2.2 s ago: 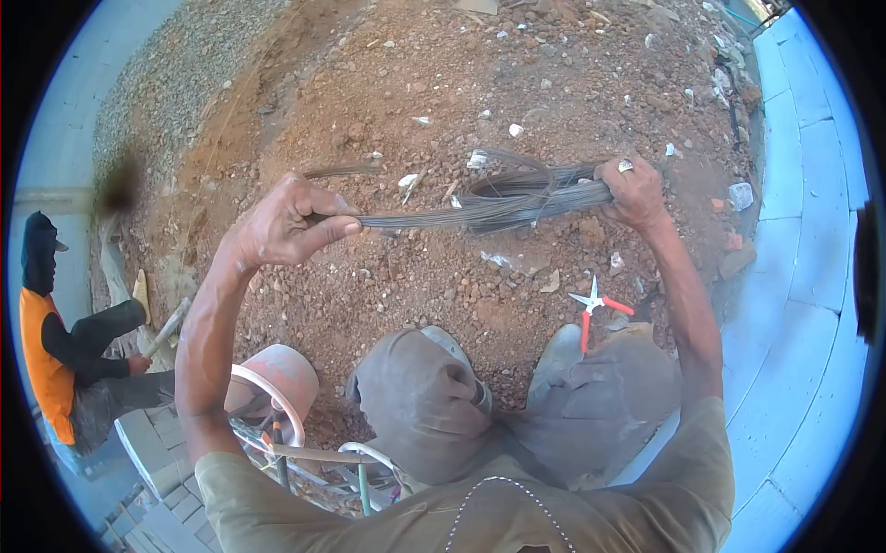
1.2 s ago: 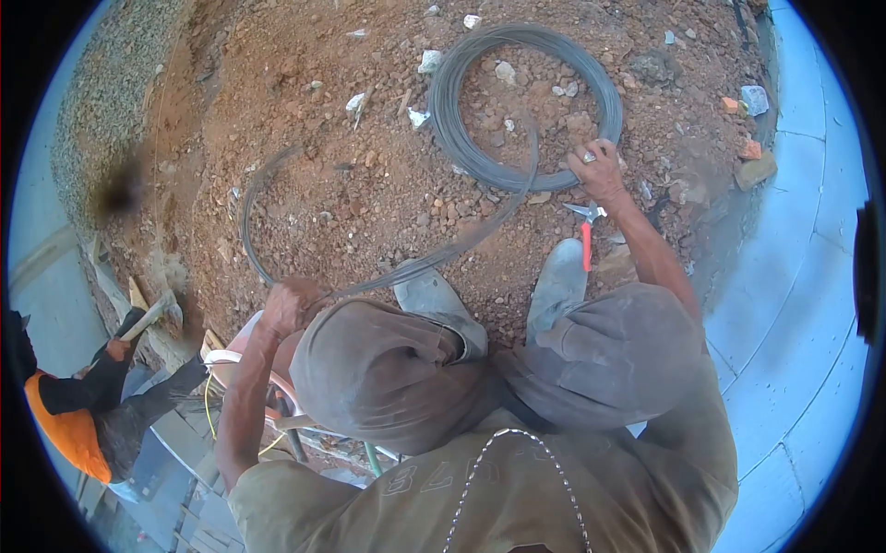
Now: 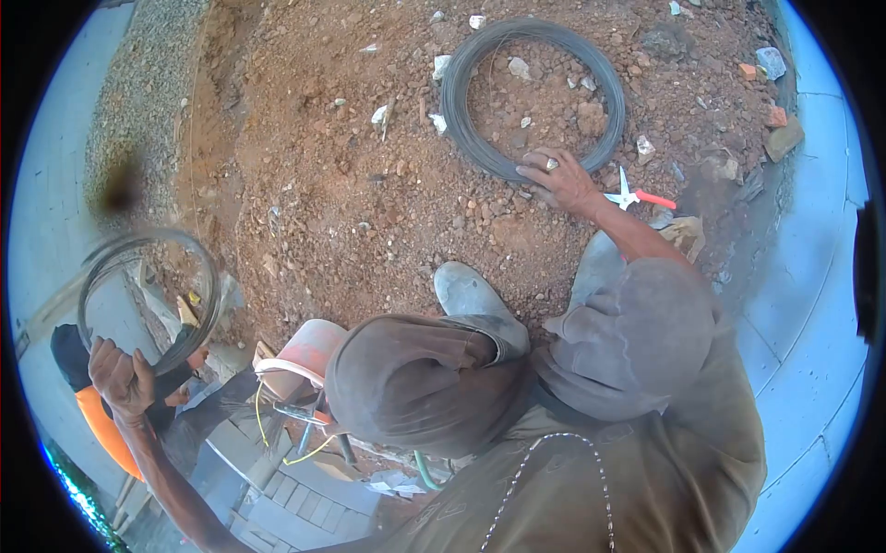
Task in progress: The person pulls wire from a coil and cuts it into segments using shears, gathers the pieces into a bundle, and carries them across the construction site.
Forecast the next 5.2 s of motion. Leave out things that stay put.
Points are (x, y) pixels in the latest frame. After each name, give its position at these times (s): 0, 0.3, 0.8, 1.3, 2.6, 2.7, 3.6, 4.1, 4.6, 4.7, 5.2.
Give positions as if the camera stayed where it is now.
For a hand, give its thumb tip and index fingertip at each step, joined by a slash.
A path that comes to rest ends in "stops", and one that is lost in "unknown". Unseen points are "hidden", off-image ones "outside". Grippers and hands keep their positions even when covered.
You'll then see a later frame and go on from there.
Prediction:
large coil of gray wire: (533, 102) (533, 102) (533, 102) (533, 102) (533, 102) (533, 102) (533, 102) (533, 102) (527, 106) (525, 110) (537, 176)
curved bundle of wire strands: (118, 353) (83, 393) hidden hidden (694, 196) (650, 200) (770, 189) (756, 134) (749, 98) stops
red-handled shears: (629, 199) (629, 199) (629, 199) (629, 199) (629, 199) (629, 199) (629, 199) (629, 199) (631, 206) (633, 206) (679, 222)
left hand: (131, 346)/(125, 377) (42, 380)/(52, 382) unknown
right hand: (537, 193)/(522, 171) (551, 171)/(551, 101) outside unknown

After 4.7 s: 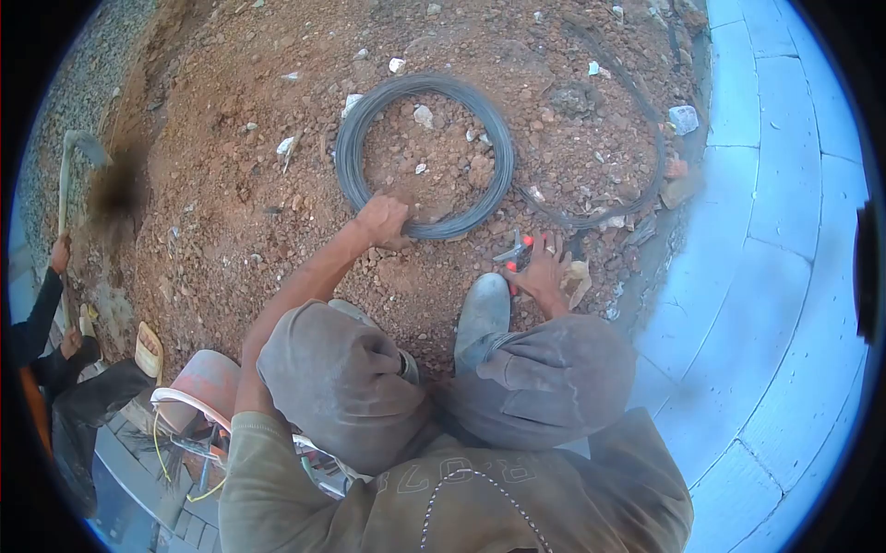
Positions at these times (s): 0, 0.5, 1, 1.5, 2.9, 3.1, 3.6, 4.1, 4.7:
large coil of gray wire: (424, 156) (425, 222) (422, 214) (434, 211) (423, 223) (421, 227) (423, 227) (429, 225) (431, 222)
red-handled shears: (519, 252) (561, 267) (507, 275) (510, 271) (543, 269) (541, 276) (483, 232) (466, 198) (480, 221)
left hand: (406, 236)/(407, 213) (431, 316)/(433, 297) (410, 168)/(402, 132) (412, 153)/(410, 138) (445, 155)/(443, 136) (448, 166)/(447, 146) (458, 161)/(451, 165) (443, 149)/(438, 144) (431, 159)/(432, 155)
right hand: (503, 269)/(542, 231) (527, 297)/(541, 262) (499, 295)/(497, 259) (503, 290)/(502, 257) (519, 292)/(523, 255) (517, 295)/(522, 264) (469, 263)/(462, 238) (456, 222)/(451, 210) (475, 248)/(466, 222)

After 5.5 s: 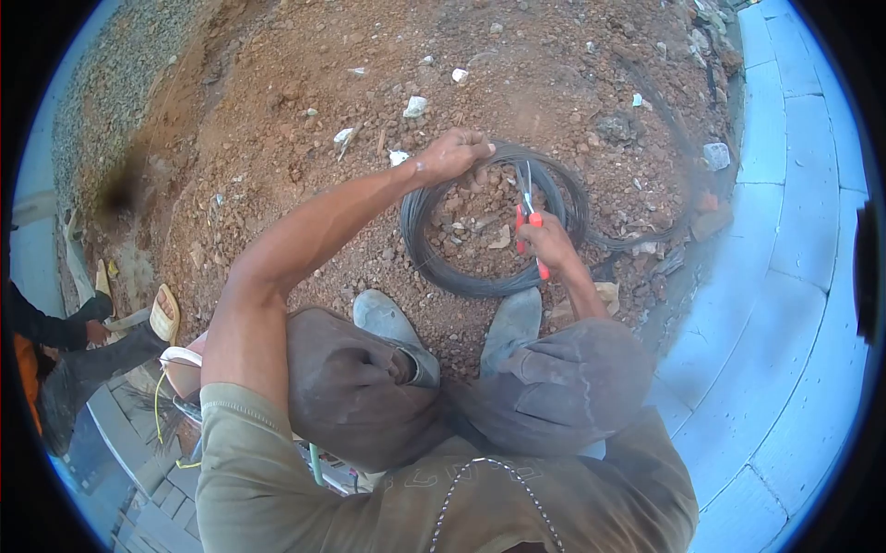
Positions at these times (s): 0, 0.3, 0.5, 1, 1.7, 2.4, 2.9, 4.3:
red-handled shears: (527, 209) (514, 198) (513, 194) (505, 190) (512, 200) (515, 205) (513, 198) (521, 209)
left hand: (493, 148)/(490, 160) (493, 163)/(484, 171) (494, 165)/(485, 171) (487, 174)/(480, 179) (493, 184)/(488, 188) (499, 186)/(493, 189) (493, 184)/(487, 187) (503, 195)/(495, 200)
right hand: (521, 233)/(519, 230) (509, 221)/(507, 218) (505, 214)/(505, 216) (493, 205)/(492, 214) (499, 233)/(496, 213) (499, 228)/(503, 222) (504, 225)/(495, 215) (510, 227)/(499, 213)

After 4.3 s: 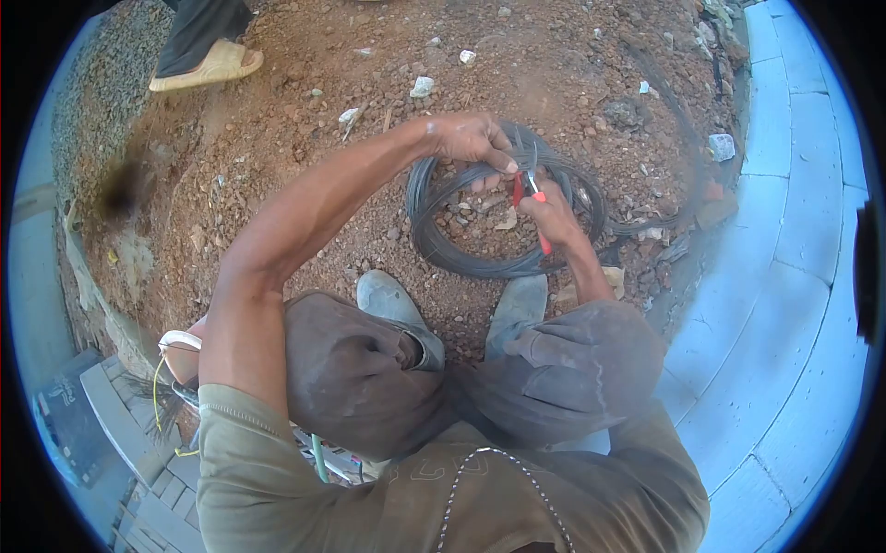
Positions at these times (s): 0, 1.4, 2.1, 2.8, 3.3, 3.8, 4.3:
left hand: (514, 171)/(506, 176) (525, 159)/(521, 154) (517, 158)/(518, 159) (523, 169)/(523, 171) (522, 156)/(519, 161) stops

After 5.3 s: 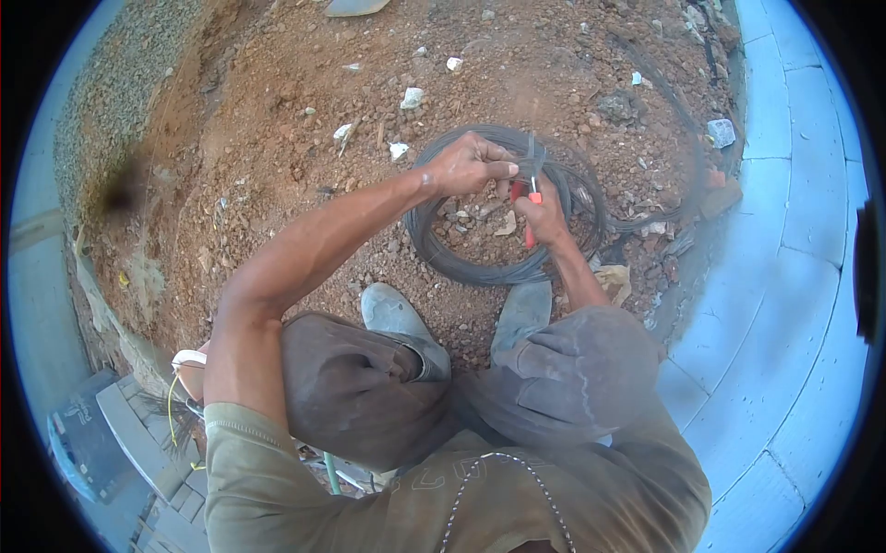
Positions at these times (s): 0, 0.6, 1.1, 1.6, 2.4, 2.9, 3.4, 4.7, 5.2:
red-handled shears: (532, 184) (527, 186) (514, 198) (531, 183) (608, 293) (708, 369) (652, 304) (576, 283) (576, 283)
curved bundle of wire strands: hidden hidden hidden hidden (407, 247) (406, 251) (410, 267) (442, 180) (413, 200)
left hand: (513, 171)/(512, 179) (507, 172)/(504, 183) (497, 179)/(496, 183) (507, 177)/(502, 188) (443, 148)/(445, 146) (412, 180)/(413, 169) (400, 192)/(403, 189) (404, 202)/(436, 197) (423, 213)/(432, 235)
right hand: (516, 201)/(514, 182) (510, 200)/(509, 184) (501, 216)/(501, 210) (517, 199)/(509, 183) (591, 311)/(585, 282) (709, 404)/(733, 357) (656, 304)/(653, 303) (450, 278)/(453, 256) (483, 285)/(480, 247)

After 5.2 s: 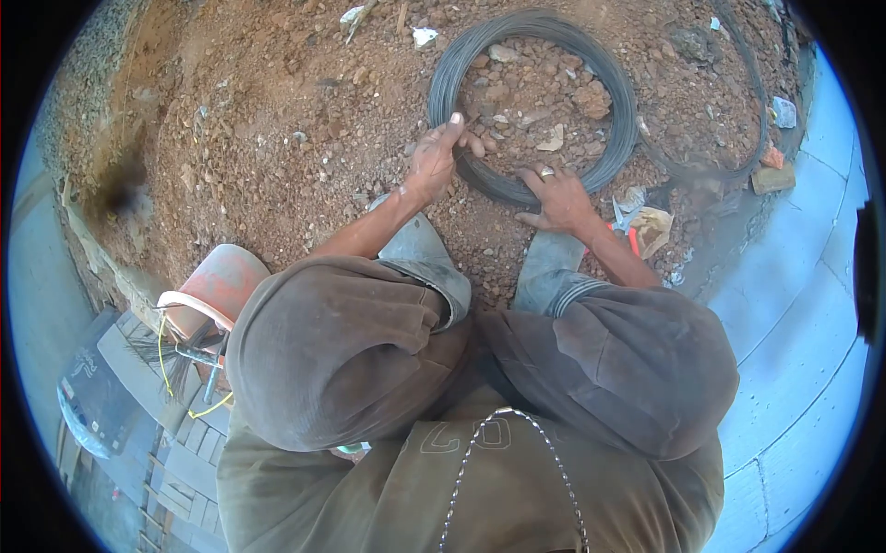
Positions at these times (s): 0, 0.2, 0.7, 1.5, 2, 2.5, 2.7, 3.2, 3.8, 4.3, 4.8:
curved bundle of wire strands: (443, 97) (430, 81) (367, 52) (424, 80) (423, 89) (399, 68) (397, 64) (422, 88) (423, 91) (391, 66) (308, 39)
left hand: (457, 114)/(467, 143) (433, 102)/(447, 132) (371, 74)/(380, 108) (437, 115)/(443, 119) (433, 127)/(446, 144) (404, 100)/(419, 128) (407, 105)/(420, 130) (469, 182)/(464, 159) (461, 157)/(462, 167) (408, 102)/(411, 139) (323, 54)/(313, 87)
right hand: (520, 209)/(522, 163) (525, 209)/(525, 169) (506, 196)/(521, 167) (514, 201)/(526, 173) (510, 200)/(523, 173) (497, 205)/(521, 166) (501, 200)/(522, 168) (504, 198)/(524, 173) (490, 168)/(490, 152) (492, 210)/(520, 175) (505, 195)/(517, 164)

